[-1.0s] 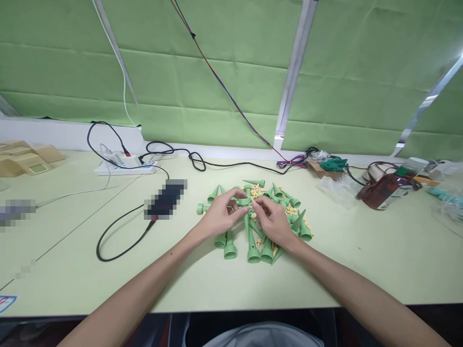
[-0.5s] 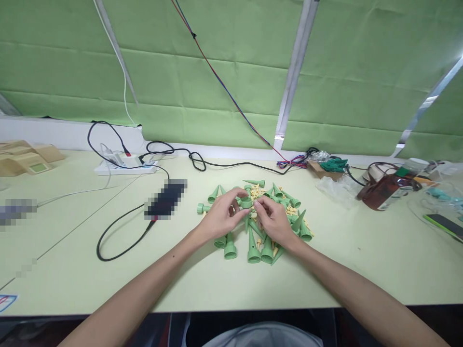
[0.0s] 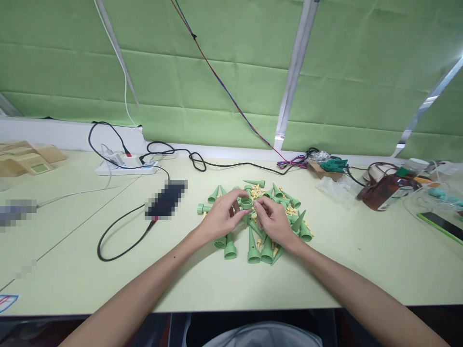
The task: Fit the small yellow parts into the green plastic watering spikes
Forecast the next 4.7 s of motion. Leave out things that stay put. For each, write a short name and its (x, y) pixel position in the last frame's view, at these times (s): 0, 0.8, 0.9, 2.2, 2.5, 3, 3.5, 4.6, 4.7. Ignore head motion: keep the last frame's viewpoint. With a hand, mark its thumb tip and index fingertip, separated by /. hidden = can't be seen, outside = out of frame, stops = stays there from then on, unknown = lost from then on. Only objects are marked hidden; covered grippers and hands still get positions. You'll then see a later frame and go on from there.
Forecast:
left hand: (248, 210)/(251, 200) (247, 210)/(251, 198) (247, 210)/(251, 199) (251, 206)/(246, 223) (244, 193)/(249, 218) (248, 200)/(244, 217) (251, 207)/(250, 215) (251, 213)/(250, 212) (250, 212)/(251, 212)

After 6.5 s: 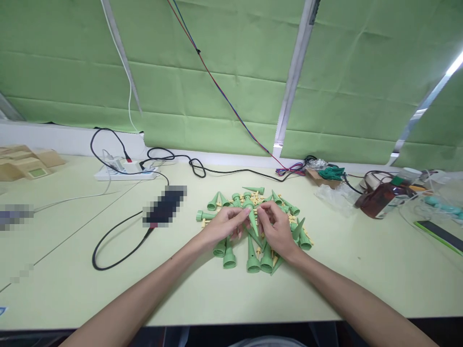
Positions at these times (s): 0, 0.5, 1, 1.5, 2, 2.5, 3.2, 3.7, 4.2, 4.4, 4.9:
left hand: (252, 209)/(249, 227) (255, 224)/(246, 223) (246, 221)/(255, 218) (244, 220)/(254, 214) (241, 219)/(254, 216) (242, 217)/(255, 208) (251, 210)/(245, 223) (253, 216)/(248, 218) (251, 218)/(250, 216) (249, 218)/(253, 217) (248, 218)/(255, 214)
right hand: (259, 209)/(259, 215) (257, 211)/(259, 218) (258, 209)/(261, 224) stops

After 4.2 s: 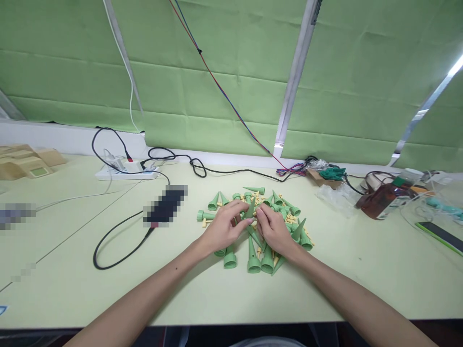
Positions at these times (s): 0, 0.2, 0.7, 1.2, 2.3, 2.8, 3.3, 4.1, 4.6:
left hand: (252, 218)/(251, 216) (250, 218)/(254, 217) (249, 218)/(256, 214) (249, 218)/(258, 212) (252, 209)/(250, 227) (253, 210)/(249, 224) (255, 214)/(251, 220) (254, 220)/(256, 213) (250, 223)/(258, 218)

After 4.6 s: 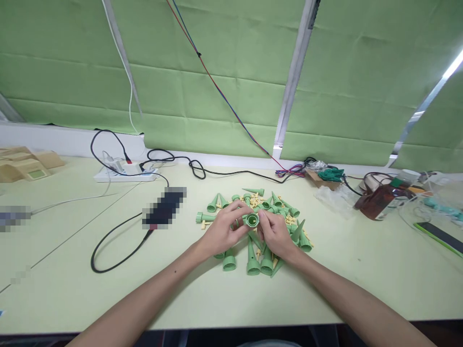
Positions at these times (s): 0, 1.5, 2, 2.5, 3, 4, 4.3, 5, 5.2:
left hand: (249, 225)/(257, 220) (250, 209)/(248, 226) (252, 212)/(244, 226) (253, 219)/(243, 226) (254, 219)/(247, 226) (255, 225)/(244, 231) (254, 218)/(251, 223) (250, 208)/(246, 232) (251, 210)/(245, 229)

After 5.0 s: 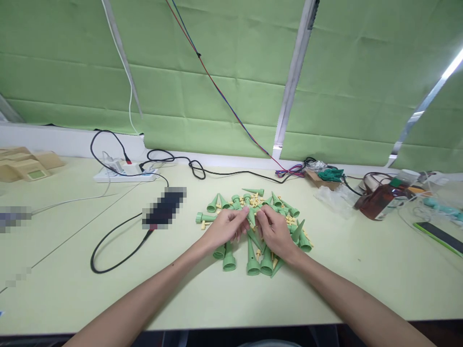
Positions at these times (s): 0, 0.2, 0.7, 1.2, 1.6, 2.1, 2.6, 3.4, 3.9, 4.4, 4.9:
left hand: (250, 208)/(246, 233) (251, 210)/(245, 229) (253, 214)/(245, 226) (256, 220)/(250, 215) (254, 223)/(252, 212) (252, 221)/(253, 209) (248, 205)/(246, 221) (249, 207)/(253, 218) (250, 210)/(248, 220) (252, 212)/(248, 216) (253, 219)/(247, 223)

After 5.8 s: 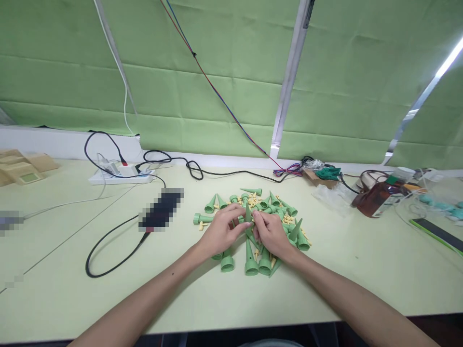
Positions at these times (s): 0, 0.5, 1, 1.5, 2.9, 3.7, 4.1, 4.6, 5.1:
left hand: (252, 221)/(246, 227) (249, 219)/(247, 212) (246, 207)/(245, 229) (249, 213)/(246, 231) (245, 223)/(253, 216) (250, 213)/(249, 226) (252, 219)/(246, 228) (254, 222)/(244, 229) (253, 223)/(246, 229)

